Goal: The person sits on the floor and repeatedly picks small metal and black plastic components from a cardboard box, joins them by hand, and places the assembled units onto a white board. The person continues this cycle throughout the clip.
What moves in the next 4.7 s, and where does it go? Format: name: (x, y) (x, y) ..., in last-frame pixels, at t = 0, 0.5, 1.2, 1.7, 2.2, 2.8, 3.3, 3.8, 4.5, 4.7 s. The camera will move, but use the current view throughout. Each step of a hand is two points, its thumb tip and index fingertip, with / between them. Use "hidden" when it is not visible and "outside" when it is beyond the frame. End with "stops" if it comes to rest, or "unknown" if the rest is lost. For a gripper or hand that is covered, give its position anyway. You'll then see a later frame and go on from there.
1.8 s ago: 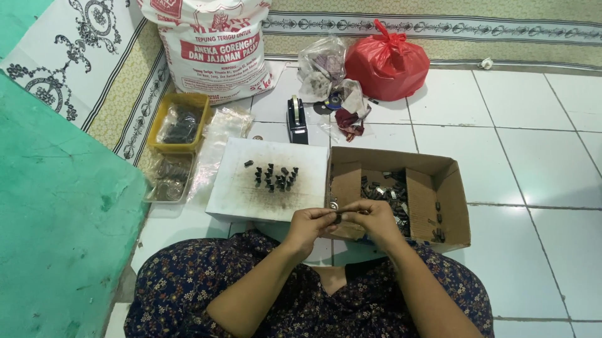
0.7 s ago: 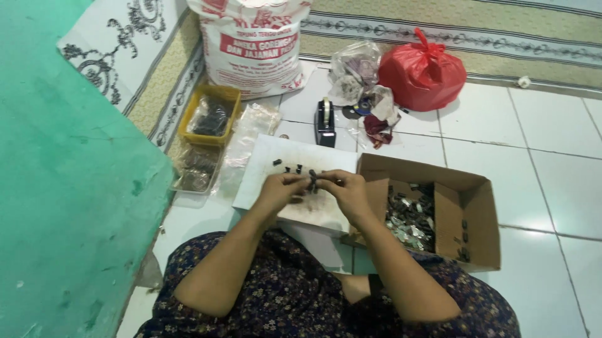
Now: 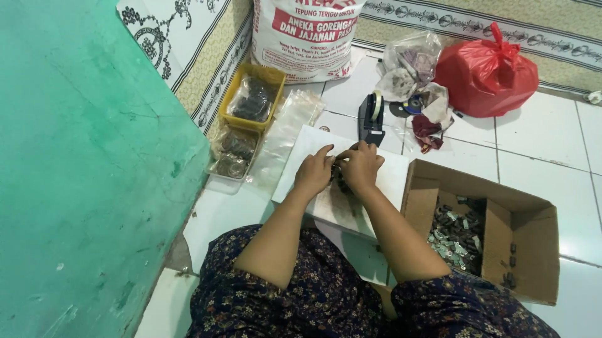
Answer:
small black clip assembly: hidden hidden hidden hidden (442, 217) (448, 218) (442, 220) (435, 221) (397, 238) (392, 238)
left hand: (331, 157)/(330, 148) (347, 158)/(343, 147) (439, 236)/(439, 235) (433, 222)/(430, 225) (452, 228)/(452, 215) (470, 232)/(467, 220) (466, 228)/(456, 221) (443, 227)/(436, 219) (409, 244)/(396, 236) (403, 244)/(394, 235)
right hand: (342, 162)/(340, 162) (410, 167)/(411, 161) (453, 238)/(447, 232) (462, 238)/(455, 233) (458, 228)/(458, 223) (463, 222)/(463, 220) (507, 214)/(504, 209) (463, 231)/(465, 221) (418, 257)/(415, 244) (406, 253)/(406, 240)

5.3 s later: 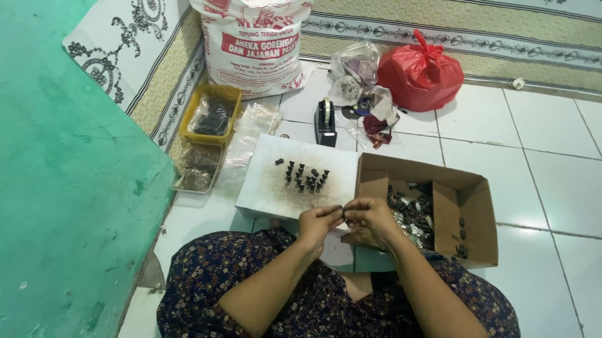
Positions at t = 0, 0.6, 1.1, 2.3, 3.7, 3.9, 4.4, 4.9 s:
small black clip assembly: (343, 212) (276, 163) (279, 177) stops
small black clip assembly: hidden hidden hidden hidden (419, 200) (402, 204) (362, 204) (354, 203)
left hand: (344, 211)/(339, 206) (276, 170)/(273, 164) (276, 174)/(278, 170) (396, 221)/(396, 223) (424, 206)/(421, 202) (408, 207)/(405, 205) (363, 207)/(360, 203) (347, 204)/(348, 206)
right hand: (344, 218)/(344, 211) (295, 174)/(294, 169) (284, 180)/(285, 178) (411, 218)/(411, 220) (418, 203)/(418, 198) (455, 202)/(454, 197) (395, 196)/(403, 185) (365, 202)/(363, 195)

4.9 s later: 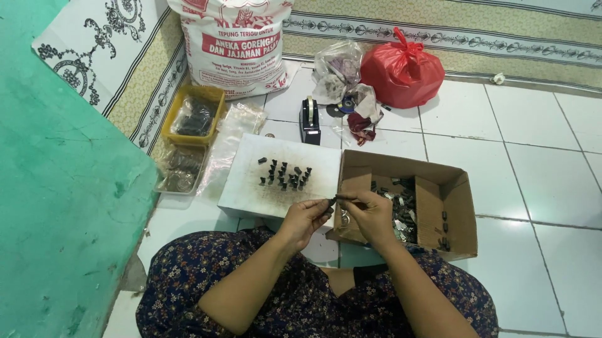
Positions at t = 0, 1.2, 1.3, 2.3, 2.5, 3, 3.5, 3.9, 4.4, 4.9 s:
small black clip assembly: (334, 200) (313, 191) (301, 176) hidden hidden (266, 173) stops
left hand: (328, 202)/(330, 203) (307, 189)/(309, 189) (296, 173)/(297, 173) (248, 160)/(247, 155) (266, 156)/(262, 146) (372, 192)/(374, 186) (374, 216)/(373, 212) (377, 214)/(378, 212) (394, 205)/(391, 199) (398, 202)/(395, 196)
right hand: (343, 199)/(341, 192) (314, 190)/(314, 184) (304, 176)/(305, 171) (282, 160)/(279, 157) (341, 153)/(340, 149) (413, 206)/(414, 201) (395, 221)/(394, 221) (398, 212)/(396, 211) (406, 200)/(404, 198) (404, 200)/(402, 198)

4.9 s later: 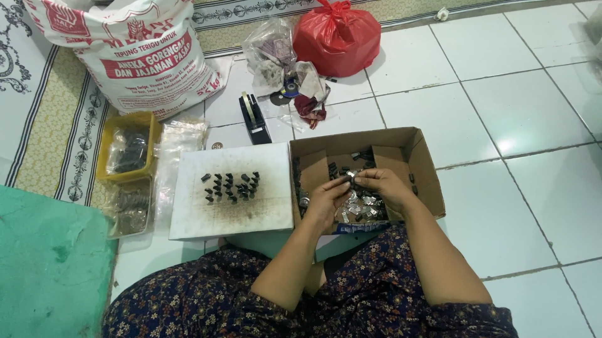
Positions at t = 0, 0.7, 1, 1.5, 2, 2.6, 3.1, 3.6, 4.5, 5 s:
small black clip assembly: (350, 177) (348, 185) (349, 184) (331, 184) (302, 203) (296, 219) (291, 227) (287, 228) (202, 188) (187, 179)
left hand: (351, 183)/(348, 176) (351, 187)/(349, 183) (350, 185)/(348, 183) (331, 183)/(328, 181) (307, 208)/(300, 197) (300, 226)/(285, 203) (295, 237)/(283, 209) (290, 237)/(276, 209) (193, 195)/(187, 188) (185, 184)/(178, 178)
right hand: (354, 181)/(352, 179) (350, 185)/(349, 183) (351, 185)/(351, 182) (342, 180)/(345, 174) (311, 204)/(311, 202) (300, 217)/(302, 214) (295, 233)/(295, 227) (283, 237)/(287, 230) (208, 189)/(210, 186) (192, 181)/(194, 179)

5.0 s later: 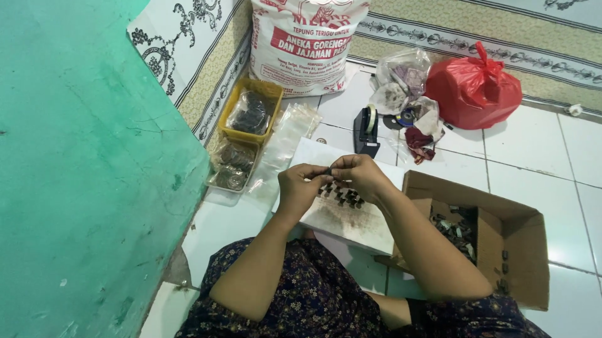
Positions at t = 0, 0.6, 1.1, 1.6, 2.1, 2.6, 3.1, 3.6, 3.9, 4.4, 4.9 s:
small black clip assembly: hidden hidden hidden hidden hidden hidden (453, 222) (458, 224) (462, 226) (441, 228) (422, 243)
left hand: (329, 177)/(326, 168) (322, 174)/(318, 160) (316, 174)/(315, 162) (317, 174)/(315, 159) (414, 210)/(423, 201) (435, 230)/(442, 223) (449, 225)/(445, 215) (458, 218)/(450, 220) (467, 233)/(463, 225) (449, 229)/(435, 223) (413, 239)/(414, 239)
right hand: (328, 175)/(328, 173) (325, 164)/(325, 161) (330, 174)/(327, 173) (366, 167)/(366, 164) (487, 231)/(487, 226) (455, 233)/(449, 225) (462, 234)/(458, 227) (468, 227)/(466, 220) (463, 226)/(465, 222) (475, 229)/(482, 219) (434, 247)/(435, 235)

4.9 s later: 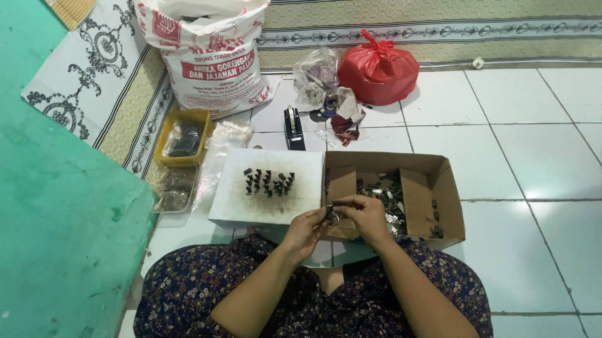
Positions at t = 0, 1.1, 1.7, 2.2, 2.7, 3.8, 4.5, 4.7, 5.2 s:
small black clip assembly: (330, 210) (336, 223) (322, 205) (266, 179) (258, 177) hidden (254, 191) stops
left hand: (325, 209)/(330, 210) (330, 218)/(332, 221) (312, 198)/(313, 198) (255, 174)/(256, 173) (248, 174)/(249, 175) (255, 183)/(256, 175) (367, 206)/(369, 202) (362, 207)/(361, 201) (359, 208)/(361, 202)
right hand: (333, 209)/(335, 199) (335, 225)/(335, 219) (320, 205)/(320, 201) (258, 177)/(259, 173) (248, 179)/(250, 174) (318, 178)/(319, 175) (386, 206)/(383, 196) (382, 209)/(376, 191) (375, 203)/(373, 201)

